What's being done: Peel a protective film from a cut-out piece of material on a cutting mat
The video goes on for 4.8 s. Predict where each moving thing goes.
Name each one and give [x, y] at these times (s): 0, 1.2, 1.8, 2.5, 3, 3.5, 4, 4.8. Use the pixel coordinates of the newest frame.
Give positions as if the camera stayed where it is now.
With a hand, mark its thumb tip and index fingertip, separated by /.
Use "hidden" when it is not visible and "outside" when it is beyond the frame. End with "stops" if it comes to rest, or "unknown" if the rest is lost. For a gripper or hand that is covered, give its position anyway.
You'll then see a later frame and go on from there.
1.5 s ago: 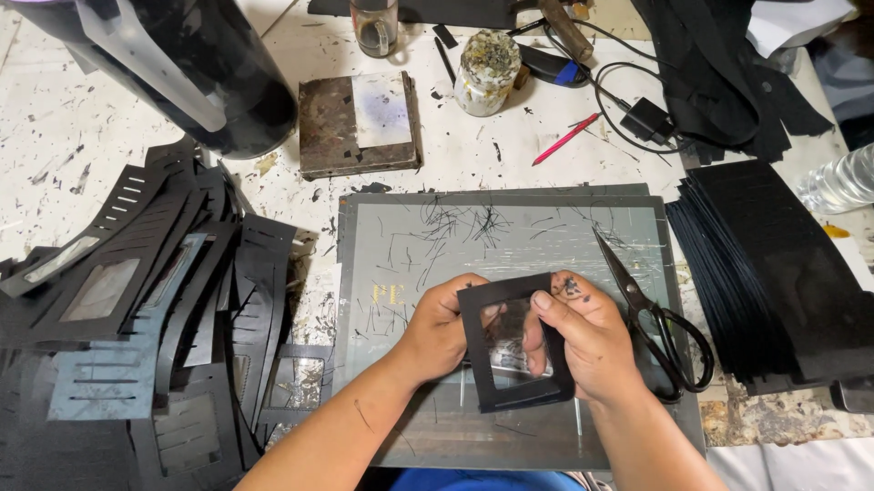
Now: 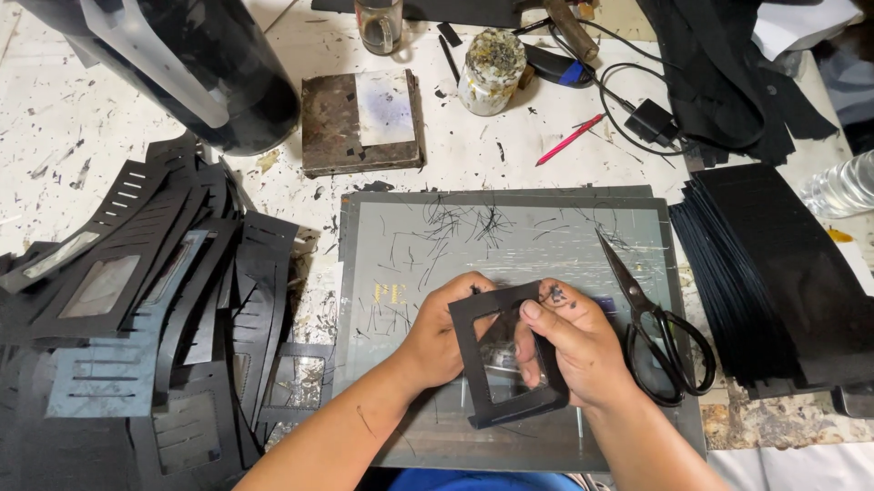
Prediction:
black slotted leather panel with clear window: [508, 356] [434, 378] [449, 363] [493, 364] [502, 328] [502, 324] [499, 321] [515, 321]
left hand: [499, 308]/[492, 315] [472, 288]/[497, 283] [486, 290]/[505, 324] [500, 299]/[495, 295] [496, 297]/[497, 306] [499, 301]/[509, 300] [496, 297]/[501, 299] [511, 312]/[516, 292]
right hand: [524, 306]/[536, 322] [542, 314]/[540, 308] [490, 346]/[499, 300] [518, 311]/[523, 310] [526, 302]/[528, 303] [516, 312]/[520, 304] [509, 316]/[513, 308] [542, 306]/[557, 296]

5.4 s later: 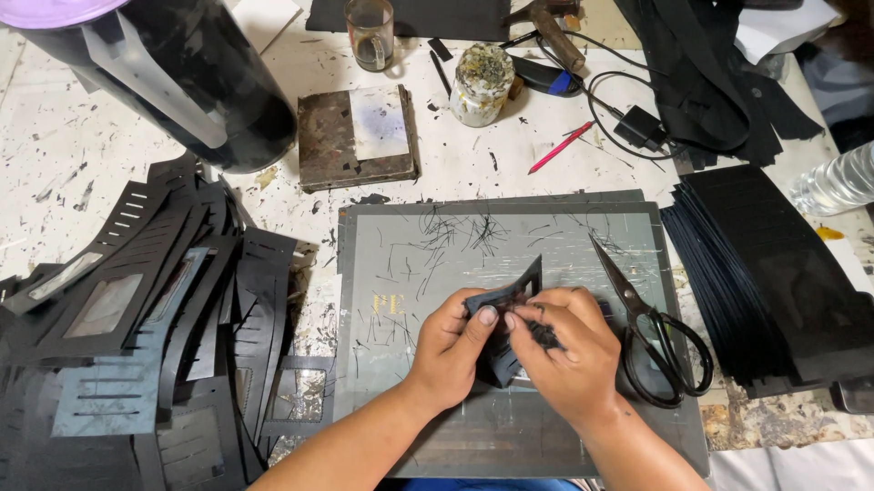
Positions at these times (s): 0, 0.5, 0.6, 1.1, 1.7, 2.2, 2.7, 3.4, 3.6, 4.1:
black scissors: [640, 315] [640, 315] [640, 315] [640, 315] [622, 313] [635, 316] [585, 337] [595, 339] stops
left hand: [491, 313]/[502, 302] [485, 309]/[499, 306] [487, 309]/[503, 305] [490, 307]/[500, 304] [483, 309]/[497, 296] [478, 301]/[490, 289] [482, 299]/[499, 285] stops
right hand: [513, 313]/[520, 308] [528, 318]/[530, 304] [534, 308]/[535, 295] [508, 314]/[509, 302] [574, 277]/[575, 269] [613, 295]/[623, 277] [546, 317]/[548, 308] [539, 319]/[544, 308] [535, 320]/[543, 309] [531, 318]/[547, 303]

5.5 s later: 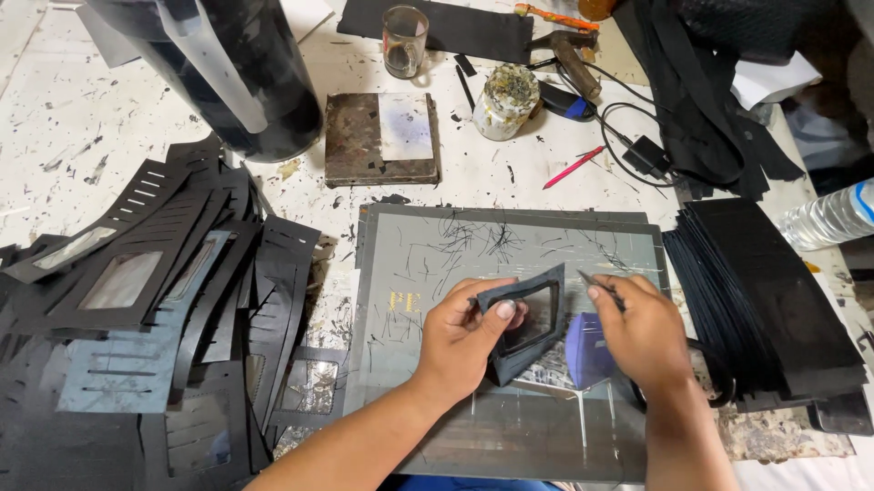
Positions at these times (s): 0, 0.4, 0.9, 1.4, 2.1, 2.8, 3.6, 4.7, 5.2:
black slotted leather panel with clear window: [524, 325] [524, 330] [543, 332] [547, 330] [536, 332] [532, 333] [526, 331] [531, 324] [535, 324]
left hand: [508, 307]/[513, 289] [504, 335]/[510, 325] [515, 344]/[525, 349] [512, 349]/[518, 346] [524, 335]/[508, 330] [522, 330]/[504, 330] [516, 327]/[499, 328] [528, 339]/[514, 331] [529, 337]/[513, 338]
right hand: [599, 290]/[598, 278] [541, 344]/[536, 335] [561, 350]/[560, 341] [573, 344]/[570, 345] [572, 355]/[574, 365] [582, 349]/[581, 353] [576, 349]/[578, 353] [550, 328]/[553, 327] [555, 328]/[556, 330]

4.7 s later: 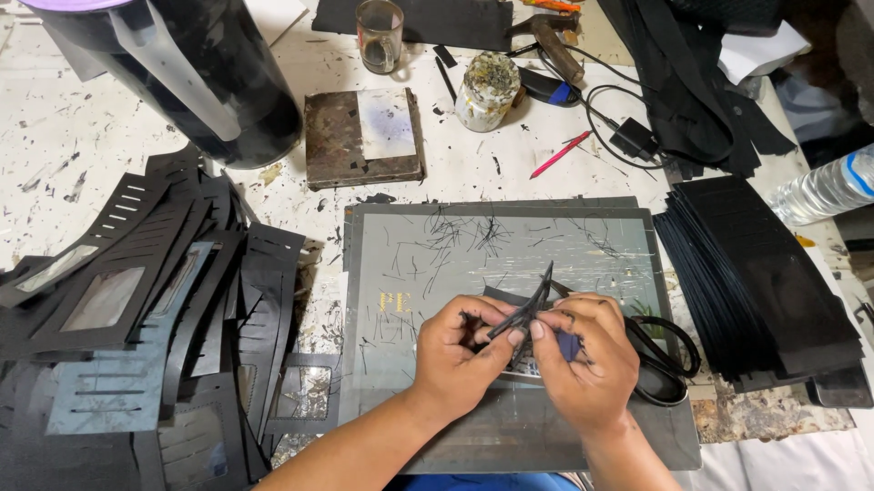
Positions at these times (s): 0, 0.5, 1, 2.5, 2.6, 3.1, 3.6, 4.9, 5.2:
left hand: [516, 332]/[502, 325] [518, 330]/[501, 332] [518, 328]/[501, 329] [505, 347]/[512, 345] [506, 349]/[513, 344] [511, 343]/[509, 333] [510, 326]/[508, 333] [507, 327]/[510, 335] [497, 326]/[501, 310]
right hand: [538, 319]/[541, 319] [543, 320]/[544, 321] [555, 345]/[560, 349] [550, 332]/[543, 330] [550, 334]/[545, 329] [541, 328]/[545, 333] [529, 336]/[531, 336] [544, 325]/[547, 326] [546, 328]/[550, 329]

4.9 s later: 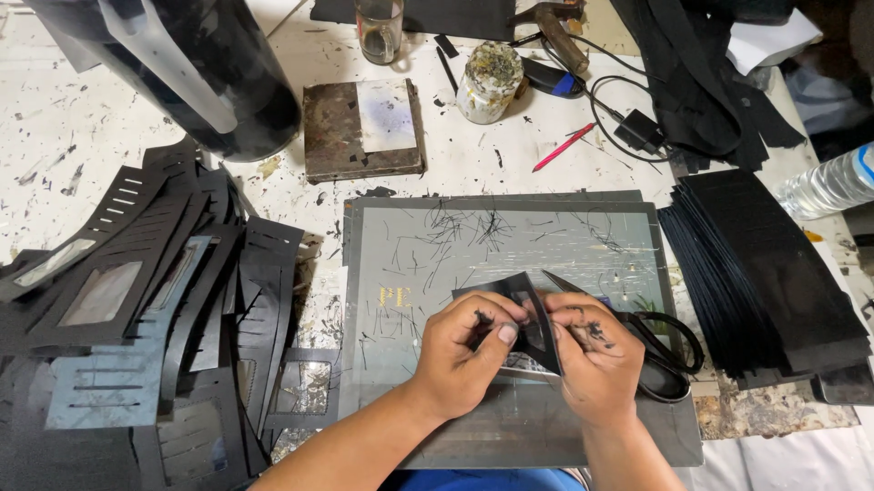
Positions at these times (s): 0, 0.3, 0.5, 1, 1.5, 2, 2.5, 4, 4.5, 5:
black slotted leather panel with clear window: [523, 323] [523, 325] [506, 344] [504, 352] [511, 365] [506, 380] [507, 382] [498, 390] [509, 396] [504, 393]
left hand: [510, 323]/[513, 331] [499, 323]/[503, 306] [512, 317]/[527, 294] [487, 302]/[496, 308] [495, 312]/[501, 313] [499, 322]/[501, 308] [509, 332]/[511, 320] [508, 334]/[513, 323] [517, 339]/[517, 326] [522, 336]/[520, 326]
right hand: [548, 321]/[550, 322] [550, 323]/[553, 325] [534, 342]/[532, 339] [533, 358]/[535, 356] [547, 341]/[545, 344] [551, 434]/[533, 425] [546, 345]/[541, 349] [550, 356]/[546, 361] [530, 369]/[569, 371] [536, 358]/[570, 374]

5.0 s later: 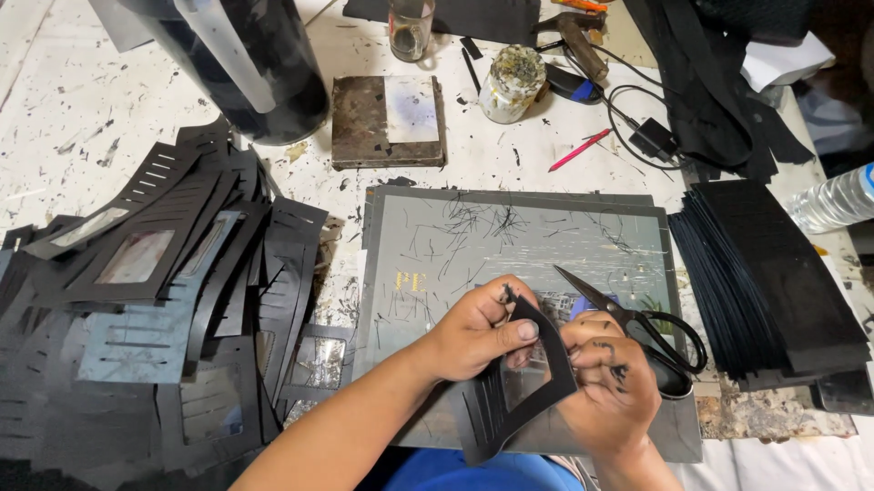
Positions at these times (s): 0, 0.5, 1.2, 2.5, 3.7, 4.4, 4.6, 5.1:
right hand: [547, 351]/[580, 365] [546, 346]/[574, 366] [555, 341]/[581, 366] [559, 339]/[589, 364] [547, 335]/[588, 356] [553, 337]/[584, 354] [566, 336]/[586, 355] [570, 336]/[594, 352]

